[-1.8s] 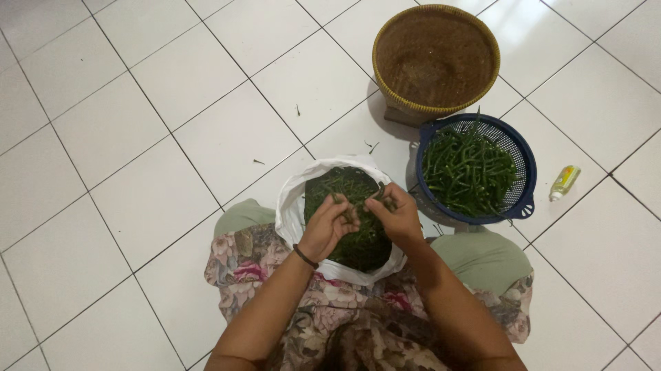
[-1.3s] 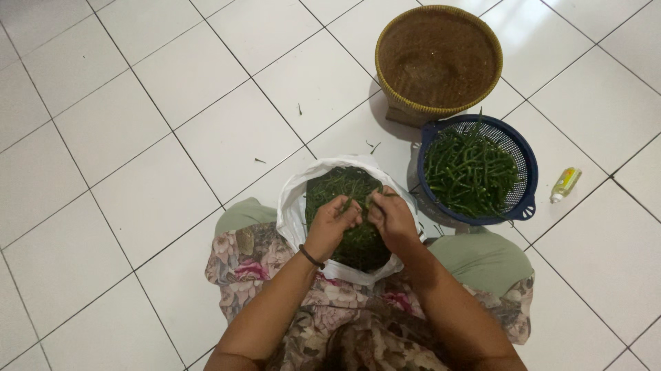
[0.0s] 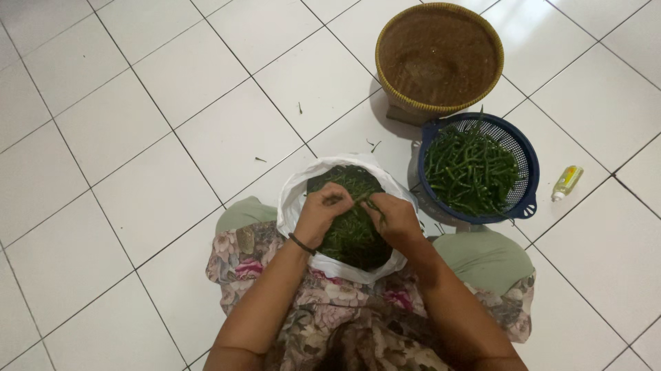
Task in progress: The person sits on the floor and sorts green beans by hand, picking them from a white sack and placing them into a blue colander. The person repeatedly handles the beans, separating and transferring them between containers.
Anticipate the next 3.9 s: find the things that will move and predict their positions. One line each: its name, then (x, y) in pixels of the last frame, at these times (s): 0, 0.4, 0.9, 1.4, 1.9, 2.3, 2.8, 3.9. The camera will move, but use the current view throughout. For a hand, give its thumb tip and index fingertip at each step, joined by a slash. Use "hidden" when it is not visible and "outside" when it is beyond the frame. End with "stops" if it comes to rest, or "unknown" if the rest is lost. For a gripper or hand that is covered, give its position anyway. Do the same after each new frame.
bunch of green beans: (372, 206) (406, 183) (401, 187) (381, 202) (377, 204) (378, 207) (385, 193) (381, 204)
left hand: (350, 204)/(350, 203) (343, 212)/(345, 202) (347, 220)/(349, 212) (354, 204)/(353, 194) (355, 202)/(352, 199) (349, 202)/(351, 199) (342, 193)/(344, 190) (351, 200)/(348, 196)
right hand: (364, 207)/(369, 203) (396, 181)/(386, 183) (390, 188)/(389, 190) (367, 203)/(361, 198) (366, 209)/(369, 205) (367, 209)/(367, 200) (379, 201)/(375, 202) (357, 212)/(358, 209)

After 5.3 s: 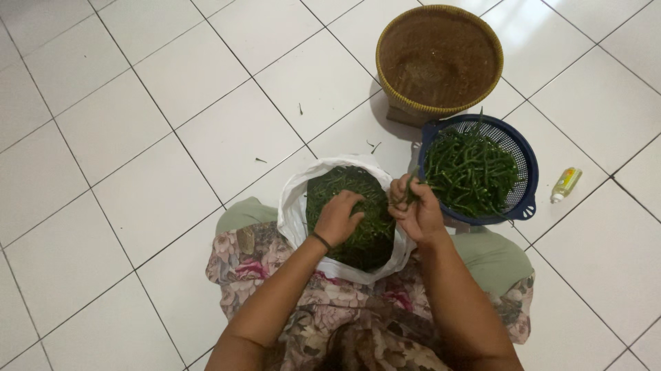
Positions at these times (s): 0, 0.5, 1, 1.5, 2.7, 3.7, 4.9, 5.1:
bunch of green beans: (409, 192) (420, 190) (416, 189) (405, 191) (391, 201) (433, 177) (380, 205) (386, 201)
left hand: (363, 215)/(364, 198) (360, 224)/(364, 218) (373, 222)/(370, 214) (356, 203)/(359, 199) (360, 210)/(366, 209) (391, 242)/(391, 226) (353, 214)/(351, 210) (361, 207)/(354, 203)
right hand: (413, 182)/(407, 193) (415, 179)/(406, 184) (400, 182)/(396, 191) (386, 189)/(383, 194) (379, 199)/(376, 194) (420, 172)/(420, 179) (361, 210)/(361, 204) (369, 203)/(371, 189)

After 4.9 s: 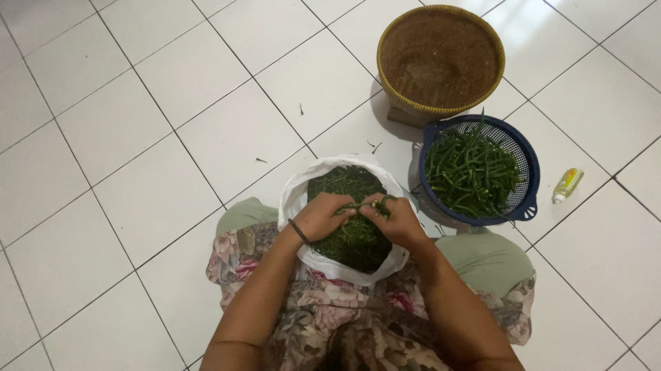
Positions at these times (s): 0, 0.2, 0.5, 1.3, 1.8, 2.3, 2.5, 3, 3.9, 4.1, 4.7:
bunch of green beans: (381, 205) (388, 200) (400, 197) (418, 190) (419, 188) (407, 193) (389, 206) (417, 196) (400, 192) (387, 198) (396, 199)
left hand: (354, 213)/(353, 210) (362, 206)/(356, 202) (363, 214)/(366, 187) (374, 221)/(383, 219) (372, 218)/(374, 218) (363, 196)/(363, 192) (361, 189)/(361, 186) (351, 196)/(349, 189) (358, 200)/(360, 198) (364, 205)/(365, 201) (356, 204)/(357, 202)
right hand: (362, 210)/(363, 203) (370, 203)/(373, 188) (378, 196)/(376, 188) (400, 183)/(398, 184) (401, 182)/(398, 183) (387, 192)/(385, 186) (369, 212)/(368, 213) (427, 189)/(413, 199) (382, 198)/(382, 193) (373, 205)/(368, 194) (378, 199)/(379, 200)

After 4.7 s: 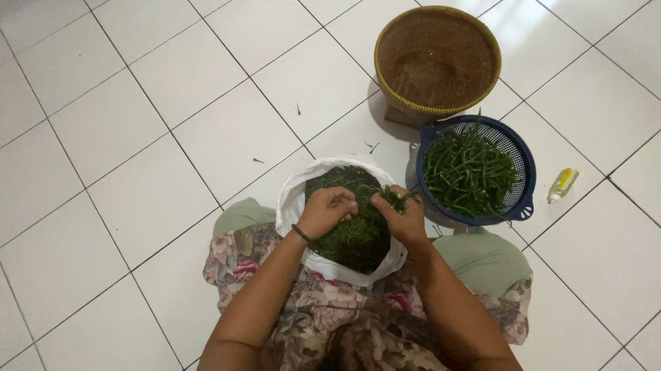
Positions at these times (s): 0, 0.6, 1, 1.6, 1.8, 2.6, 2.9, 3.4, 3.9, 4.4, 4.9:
bunch of green beans: (395, 199) (398, 194) (421, 189) (417, 188) (399, 190) (387, 197) (385, 213) (410, 193) (412, 189) (376, 201) (371, 205)
left hand: (354, 204)/(355, 202) (359, 200)/(367, 198) (351, 188)/(357, 187) (369, 218)/(372, 217) (368, 207)/(374, 206) (361, 203)/(351, 191) (361, 207)/(362, 203) (346, 193)/(348, 189) (330, 203)/(331, 196) (342, 199)/(343, 194) (346, 202)/(344, 196)
right hand: (376, 199)/(377, 200) (382, 194)/(381, 195) (415, 178)/(410, 186) (398, 187)/(405, 190) (384, 196)/(387, 196) (373, 206)/(376, 204) (371, 211)/(376, 205) (406, 187)/(403, 187) (400, 186)/(402, 194) (359, 209)/(361, 200) (357, 211)/(363, 211)

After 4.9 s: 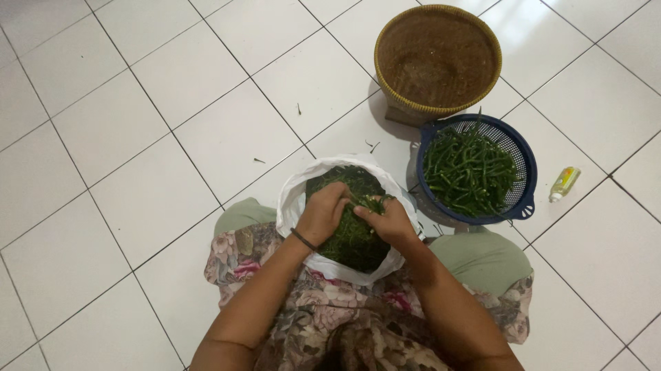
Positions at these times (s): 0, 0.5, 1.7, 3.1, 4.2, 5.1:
bunch of green beans: (371, 204) (405, 192) (377, 204) (387, 199) (385, 200) (425, 195)
left hand: (345, 201)/(344, 195) (351, 220)/(344, 215) (350, 196)/(351, 195) (355, 204)/(355, 200) (368, 201)/(366, 194) (378, 209)/(367, 203)
right hand: (357, 210)/(363, 210) (400, 185)/(396, 194) (364, 214)/(364, 211) (369, 204)/(372, 202) (373, 205)/(376, 210) (436, 180)/(428, 180)

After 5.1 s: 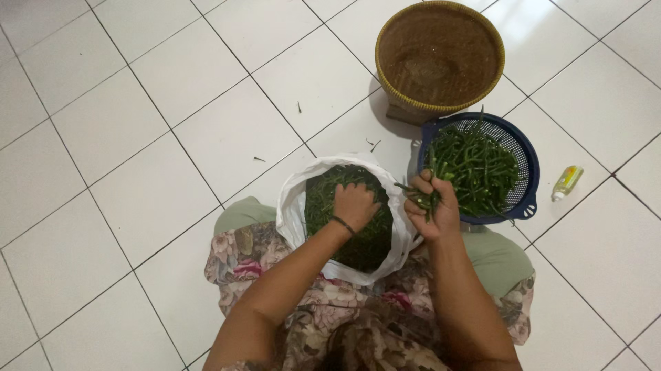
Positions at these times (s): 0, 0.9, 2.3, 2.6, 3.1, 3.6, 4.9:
bunch of green beans: (426, 194) (421, 197) (393, 196) (397, 194) (398, 196) (401, 194) hidden
left hand: (378, 207)/(368, 201) (363, 189)/(354, 187) (369, 207)/(368, 197) (363, 207)/(360, 203) (362, 204)/(367, 207) (375, 229)/(377, 226) (353, 201)/(351, 194)
right hand: (437, 179)/(429, 179) (426, 174)/(430, 188) (378, 203)/(376, 196) (382, 199)/(382, 195) (394, 188)/(395, 198) (395, 188)/(401, 201) (365, 225)/(371, 223)

